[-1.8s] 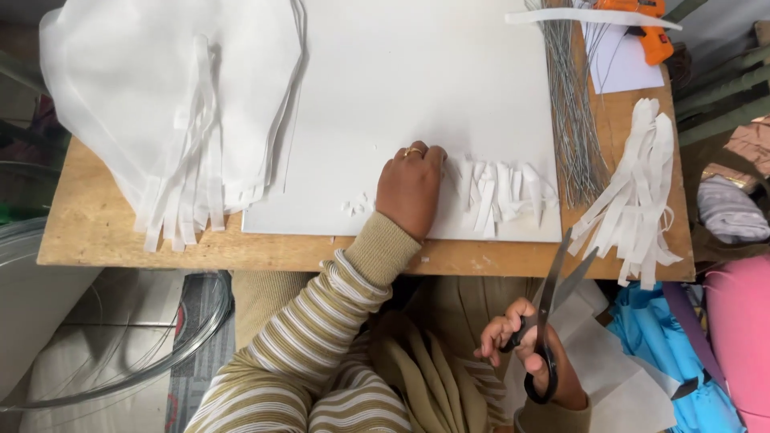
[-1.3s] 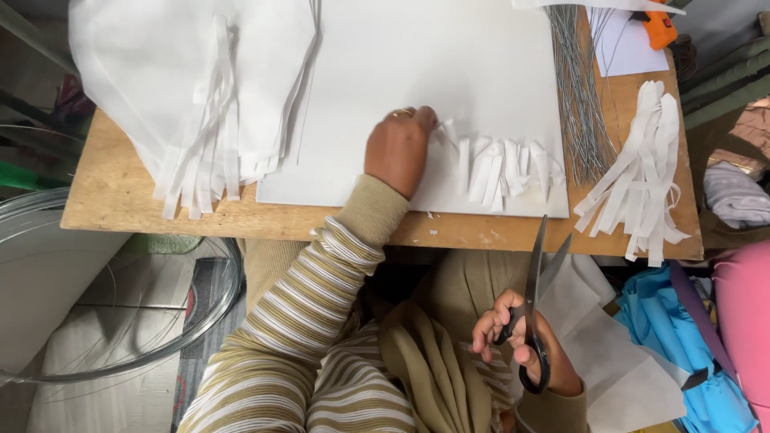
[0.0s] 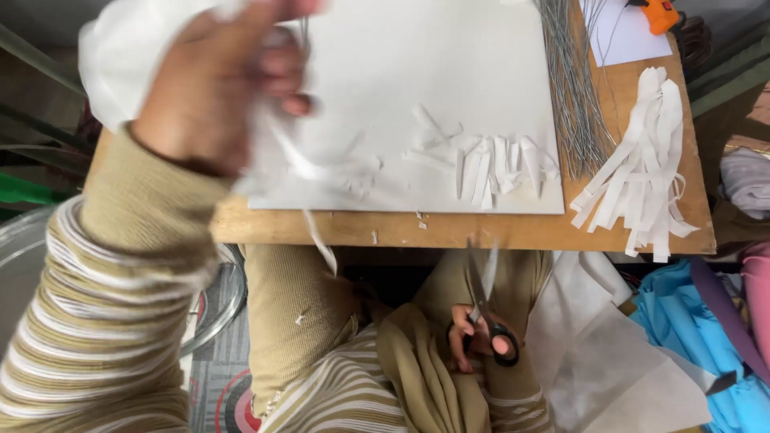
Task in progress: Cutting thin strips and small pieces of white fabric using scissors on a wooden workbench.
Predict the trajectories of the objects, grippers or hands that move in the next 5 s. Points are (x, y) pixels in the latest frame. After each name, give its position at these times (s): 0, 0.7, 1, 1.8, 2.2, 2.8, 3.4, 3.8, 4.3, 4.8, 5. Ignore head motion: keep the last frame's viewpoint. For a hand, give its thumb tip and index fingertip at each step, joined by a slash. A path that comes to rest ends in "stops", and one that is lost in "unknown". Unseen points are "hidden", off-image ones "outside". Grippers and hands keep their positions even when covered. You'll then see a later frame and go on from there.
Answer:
black-handled scissors: (484, 310) (535, 352) (536, 353) (530, 320) (541, 330) (505, 201) (513, 226) (512, 227) (511, 222) (512, 247) (456, 269)
bunch of long white fabric strips: (289, 150) (637, 86) (624, 91) (583, 160) stops
folded white fabric strip: (430, 125) (430, 125) (430, 125) (424, 113) (420, 107) (418, 213) (399, 225) (395, 236) (417, 240) (390, 246) (372, 259)
left hand: outside/(310, 23) (729, 84)/(638, 101) (722, 36)/(664, 69) (415, 138)/(427, 132) (395, 111)/(391, 116) (426, 228)/(418, 210) (343, 190)/(358, 192) (394, 226)/(394, 214) (395, 262)/(412, 228) (315, 239)/(325, 271) (301, 213)/(328, 216)
right hand: (501, 347)/(472, 334) (566, 362)/(527, 345) (561, 361)/(524, 344) (551, 361)/(518, 339) (549, 388)/(516, 355) (427, 225)/(476, 210) (446, 248)/(486, 241) (425, 238)/(471, 231) (443, 220)/(482, 222) (458, 241)/(492, 247) (414, 277)/(436, 275)

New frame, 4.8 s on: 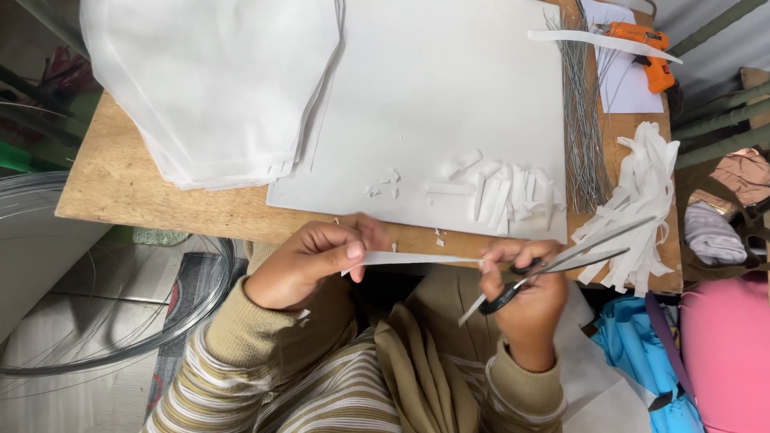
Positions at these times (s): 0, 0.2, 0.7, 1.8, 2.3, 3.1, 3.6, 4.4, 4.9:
black-handled scissors: (538, 271) (480, 286) (541, 271) (541, 234) (504, 262) (565, 278) (557, 263) (536, 232) (608, 251)
folded white fabric strip: (427, 259) (408, 270) hidden hidden hidden hidden hidden hidden hidden
folded white fabric strip: (463, 162) (463, 162) (463, 156) (461, 224) (406, 256) (446, 281) (458, 258) (446, 247) (479, 273)
left hand: (360, 246)/(362, 278) (349, 217)/(376, 224) (468, 175)/(440, 161) (453, 237)/(445, 229) (401, 200)/(398, 204) (440, 235)/(456, 226) (454, 257)/(464, 241) (450, 246)/(437, 223) (463, 283)/(470, 287)
right hand: (483, 259)/(518, 268) (436, 289)/(460, 289) (486, 275)/(516, 280) (481, 230)/(515, 233) (447, 281)/(486, 270) (475, 272)/(525, 274) (459, 258)/(522, 249) (465, 248)/(509, 242) (538, 231)/(580, 234)

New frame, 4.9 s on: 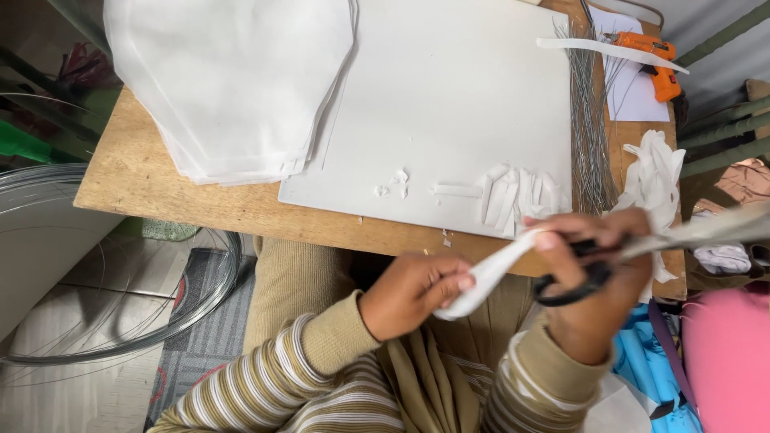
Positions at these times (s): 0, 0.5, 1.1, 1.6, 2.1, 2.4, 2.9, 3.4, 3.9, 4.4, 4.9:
black-handled scissors: (616, 255) (726, 388) (516, 193) (517, 175) (525, 184) (538, 188) (581, 227) (573, 203) (587, 208) (557, 244) (599, 281)
folded white fabric strip: (487, 274) (605, 307) (454, 273) (403, 197) (416, 182) (425, 181) (410, 159) (435, 177) (458, 198) (403, 155) (348, 112)
folded white fabric strip: (456, 190) (456, 190) (456, 190) (458, 179) (460, 190) (468, 184) (471, 193) (482, 194) (498, 199) (470, 215) (480, 279)
left hand: (470, 285)/(477, 289) (451, 288)/(445, 292) (464, 269)/(474, 289) (425, 198)/(435, 200) (459, 189)/(450, 192) (467, 191)/(453, 199) (439, 155)/(446, 164) (475, 185)/(467, 194) (500, 220)/(492, 207) (425, 136)/(423, 147) (367, 118)/(378, 104)
right hand: (546, 234)/(588, 238) (684, 351)/(664, 314) (468, 212)/(501, 204) (462, 183)/(505, 174) (463, 213)/(502, 201) (460, 203)/(513, 194) (517, 263)/(543, 240) (491, 202)/(544, 205) (505, 216)/(553, 216) (487, 277)/(524, 265) (534, 320)/(566, 301)

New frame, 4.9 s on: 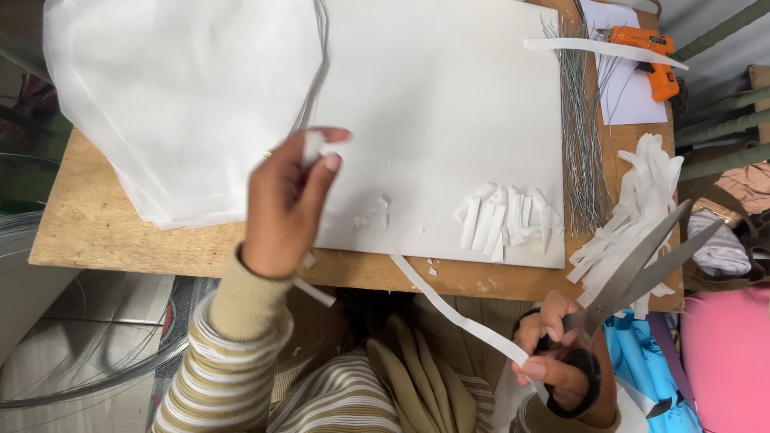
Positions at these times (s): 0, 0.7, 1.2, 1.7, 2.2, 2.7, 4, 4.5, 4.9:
black-handled scissors: (590, 319) (531, 255) (605, 291) (566, 279) (554, 270) (628, 280) (547, 225) (492, 170) (566, 210)
folded white fabric strip: (313, 150) (454, 340) (443, 257) (453, 250) hidden hidden (466, 261) (422, 231) (434, 237)
folded white fabric strip: (463, 321) (503, 326) (483, 291) (439, 299) (456, 265) (484, 285) hidden hidden hidden
left hand: (334, 155)/(346, 138) (490, 326)/(489, 321) (468, 288)/(476, 264) (448, 257)/(471, 252) (451, 268)/(469, 287) (450, 305)/(461, 317) (464, 272)/(476, 298) (420, 238)/(437, 259) (464, 249)/(466, 242)
right hand: (522, 360)/(555, 338) (483, 283)/(495, 277) (504, 283)/(556, 281) (463, 270)/(517, 272) (462, 262)/(520, 261) (533, 263)/(582, 269) (482, 251)/(522, 241) (471, 208)/(498, 200) (490, 229)/(538, 225)

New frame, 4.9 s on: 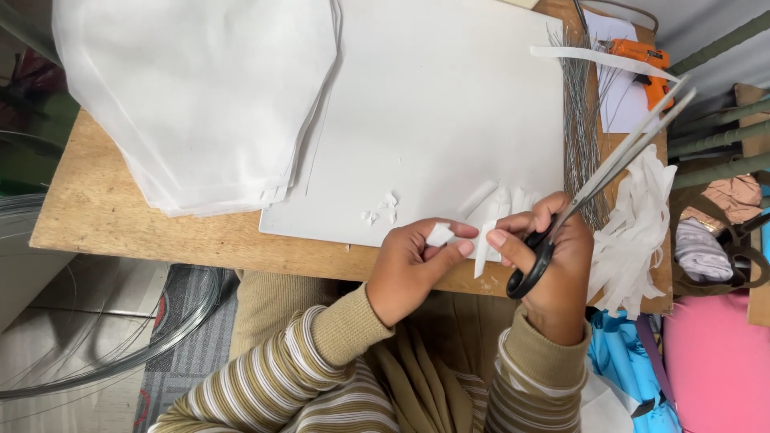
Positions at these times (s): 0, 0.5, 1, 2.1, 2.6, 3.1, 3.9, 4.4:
black-handled scissors: (568, 212) (550, 232) (542, 236) (556, 227) (640, 265) (730, 416) (559, 286) (548, 264)
folded white fabric strip: (439, 235) (432, 250) (425, 249) (445, 248) (404, 278) (375, 300) (465, 290) (471, 284)
folded white fabric strip: (484, 247) (478, 236) (466, 240) (473, 249) (496, 269) (603, 335) hidden hidden
left hand: (469, 247)/(471, 241) (472, 253)/(466, 247) (466, 253)/(452, 249) (460, 254)/(456, 283) (459, 291)/(456, 308) (381, 318)/(392, 310) (466, 293)/(478, 311) (471, 295)/(480, 309)
right hand: (494, 229)/(540, 226) (476, 237)/(526, 239) (469, 240)/(518, 243) (478, 247)/(527, 244) (557, 241)/(614, 253) (709, 346)/(704, 382) (472, 284)/(525, 288) (469, 277)/(520, 283)

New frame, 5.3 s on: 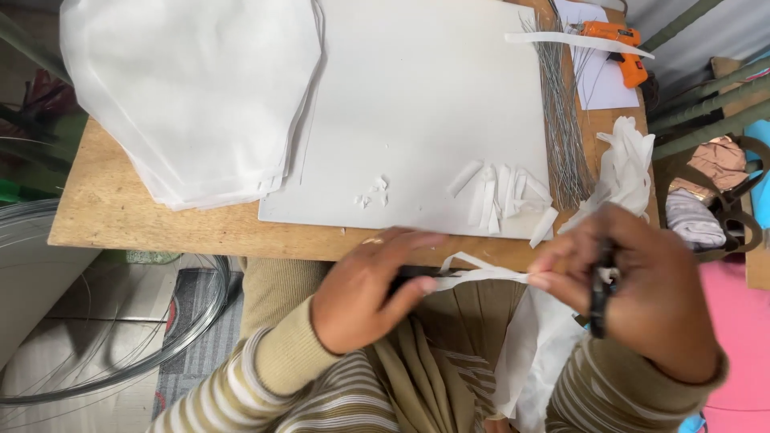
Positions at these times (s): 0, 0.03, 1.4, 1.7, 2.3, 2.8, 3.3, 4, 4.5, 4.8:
black-handled scissors: (602, 259) (581, 241) (527, 141) (535, 166) (529, 203) (520, 220) (498, 229) (549, 281) (496, 259) (545, 267)
folded white fabric strip: hidden hidden (413, 203) (427, 219) (400, 211) (377, 234) (368, 216) (429, 303) (432, 291) (421, 252)
folded white fabric strip: (463, 178) (463, 178) (460, 203) (456, 217) (442, 219) (430, 280) (431, 249) (426, 295) (422, 326) (442, 304)
left hand: (434, 281)/(442, 236) (448, 288)/(459, 235) (448, 222)/(441, 203) (451, 216)/(450, 216) (426, 203)/(425, 212) (423, 229)/(417, 250) (405, 226)/(412, 235) (445, 320)/(451, 319) (445, 305)/(428, 314) (419, 255)/(441, 264)
right hand: (530, 278)/(581, 273) (522, 276)/(561, 268) (463, 191)/(502, 171) (460, 195)/(507, 188) (458, 215)/(505, 215) (472, 246)/(503, 234) (439, 266)/(478, 249) (479, 299)/(506, 286) (442, 309)/(476, 285) (474, 295)/(507, 282)

